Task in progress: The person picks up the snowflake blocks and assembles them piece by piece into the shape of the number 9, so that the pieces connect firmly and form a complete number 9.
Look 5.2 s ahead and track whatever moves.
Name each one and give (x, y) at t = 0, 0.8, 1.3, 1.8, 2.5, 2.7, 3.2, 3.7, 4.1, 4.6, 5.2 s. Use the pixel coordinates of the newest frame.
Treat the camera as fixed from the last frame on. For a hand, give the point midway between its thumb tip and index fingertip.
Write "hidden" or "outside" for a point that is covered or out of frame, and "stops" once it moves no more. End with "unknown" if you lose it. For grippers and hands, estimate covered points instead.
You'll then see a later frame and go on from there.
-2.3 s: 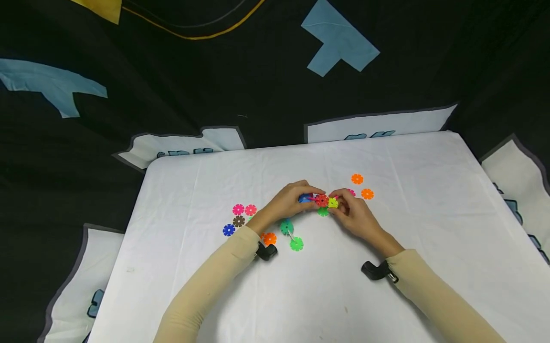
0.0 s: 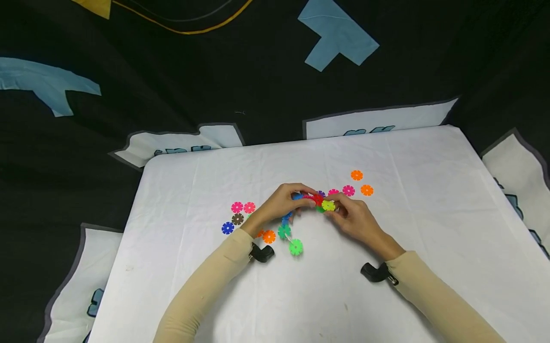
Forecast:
yellow snowflake block: (328, 205) (327, 208) (321, 206) (319, 203) (319, 199) (318, 198) (319, 200) (318, 199) (317, 201) stops
pink snowflake block: (348, 191) (348, 191) (348, 193) (348, 194) (332, 203) (330, 204) (332, 201) (330, 200) (327, 201) (325, 200) (324, 206)
right hand: (319, 209) (317, 211) (325, 199) (343, 195) (327, 199) (324, 201) (326, 199) (323, 198) (319, 200) (322, 195) (331, 199)

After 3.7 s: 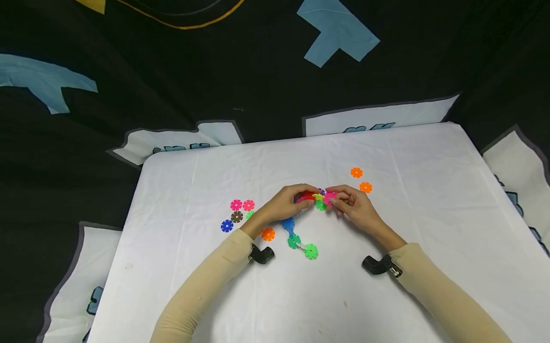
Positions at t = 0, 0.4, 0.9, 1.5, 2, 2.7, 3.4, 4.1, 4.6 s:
pink snowflake block: (329, 198) (327, 199) (325, 198) (324, 203) (320, 200) stops
pink snowflake block: (332, 191) (332, 191) (332, 191) (334, 196) (334, 200) (334, 207) (328, 201) stops
right hand: (322, 196) (319, 198) (322, 193) (331, 196) (332, 198) (325, 208) (325, 201) (323, 206) (321, 207)

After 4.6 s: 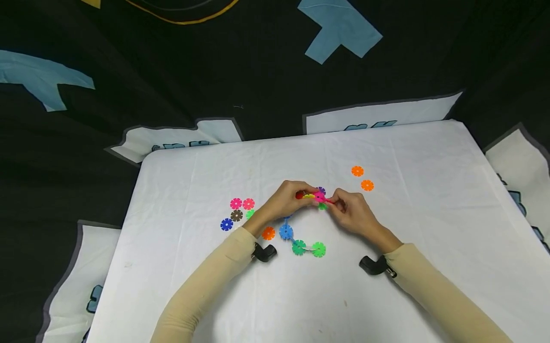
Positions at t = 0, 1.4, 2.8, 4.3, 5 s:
pink snowflake block: (319, 196) (310, 193) (310, 193) (303, 194) (298, 196)
pink snowflake block: (328, 202) (319, 198) (317, 196) (311, 196) (307, 198)
orange snowflake block: (367, 185) (334, 201) (330, 197) (320, 197) (315, 201)

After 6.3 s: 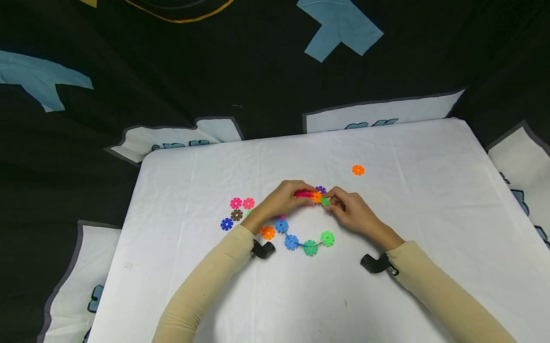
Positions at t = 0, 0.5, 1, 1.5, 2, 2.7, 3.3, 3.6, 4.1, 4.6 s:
orange snowflake block: (316, 197) (317, 198) (312, 188) (309, 189) (308, 188) (309, 191) (308, 191) (308, 192) (308, 190) (307, 188)
green snowflake block: (326, 201) (325, 201) (322, 191) (318, 191) stops
purple snowflake block: (321, 190) (321, 190) (320, 195) (334, 193) (328, 196) (323, 204) (324, 204) (330, 197) stops
right hand: (317, 203) (317, 204) (318, 194) (323, 196) (326, 194) (325, 198) (321, 205) (325, 200) (323, 191) (321, 192)

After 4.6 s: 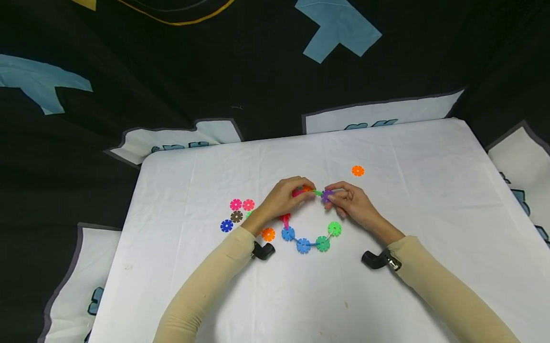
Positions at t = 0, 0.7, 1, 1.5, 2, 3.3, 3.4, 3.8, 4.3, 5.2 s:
multicolored snowflake block chain: (289, 231) (293, 232) (297, 231) (296, 231) (295, 232) (293, 232) (293, 232) (293, 234) (293, 234) (317, 214)
yellow snowflake block: hidden hidden (294, 218) (293, 219) (291, 220) (288, 220) (288, 221) (288, 222) (287, 223) (290, 201)
pink snowflake block: (295, 193) (297, 206) (298, 211) (295, 214) (293, 214) (290, 213) (290, 214) (290, 216) (290, 216) (295, 194)
orange snowflake block: (307, 189) (307, 191) (307, 192) (305, 195) (303, 196) (299, 194) (300, 195) (299, 197) (300, 196) (310, 188)
orange snowflake block: (358, 171) (358, 171) (358, 171) (358, 171) (357, 179) (326, 199) (326, 199) (325, 201) (325, 201) (336, 190)
left hand: (308, 193) (307, 197) (309, 193) (310, 196) (313, 197) (310, 196) (310, 196) (309, 198) (310, 198) (304, 227)
right hand: (321, 193) (318, 196) (321, 187) (350, 171) (348, 179) (322, 204) (322, 205) (322, 205) (322, 206) (329, 194)

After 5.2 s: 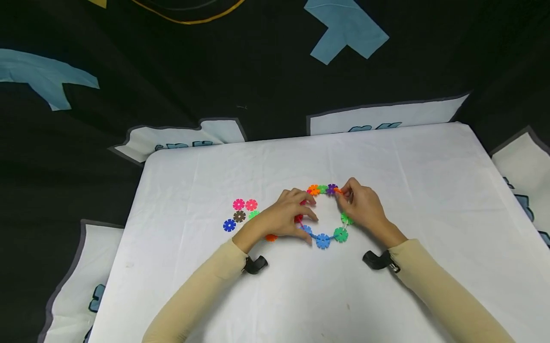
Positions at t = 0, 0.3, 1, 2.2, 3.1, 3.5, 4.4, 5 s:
multicolored snowflake block chain: (320, 215) (315, 206) (311, 197) (313, 189) stops
yellow snowflake block: (294, 202) (295, 195) (309, 176) (322, 170) stops
pink snowflake block: (299, 195) (301, 187) (317, 176) (329, 174) stops
pink snowflake block: hidden (308, 185) (324, 179) (334, 179) stops
orange snowflake block: (314, 190) (316, 185) (331, 184) hidden hidden hidden hidden hidden
green snowflake block: (322, 189) (324, 188) (334, 190) hidden hidden hidden hidden hidden
purple snowflake block: (332, 190) (332, 192) hidden (336, 201) (335, 200) (336, 200) hidden hidden
orange snowflake block: (339, 191) (337, 197) (331, 205) (327, 204) stops
left hand: (307, 228) (296, 221) (311, 221) (305, 211) stops
right hand: (333, 195) (324, 194) (324, 206) (321, 205) stops

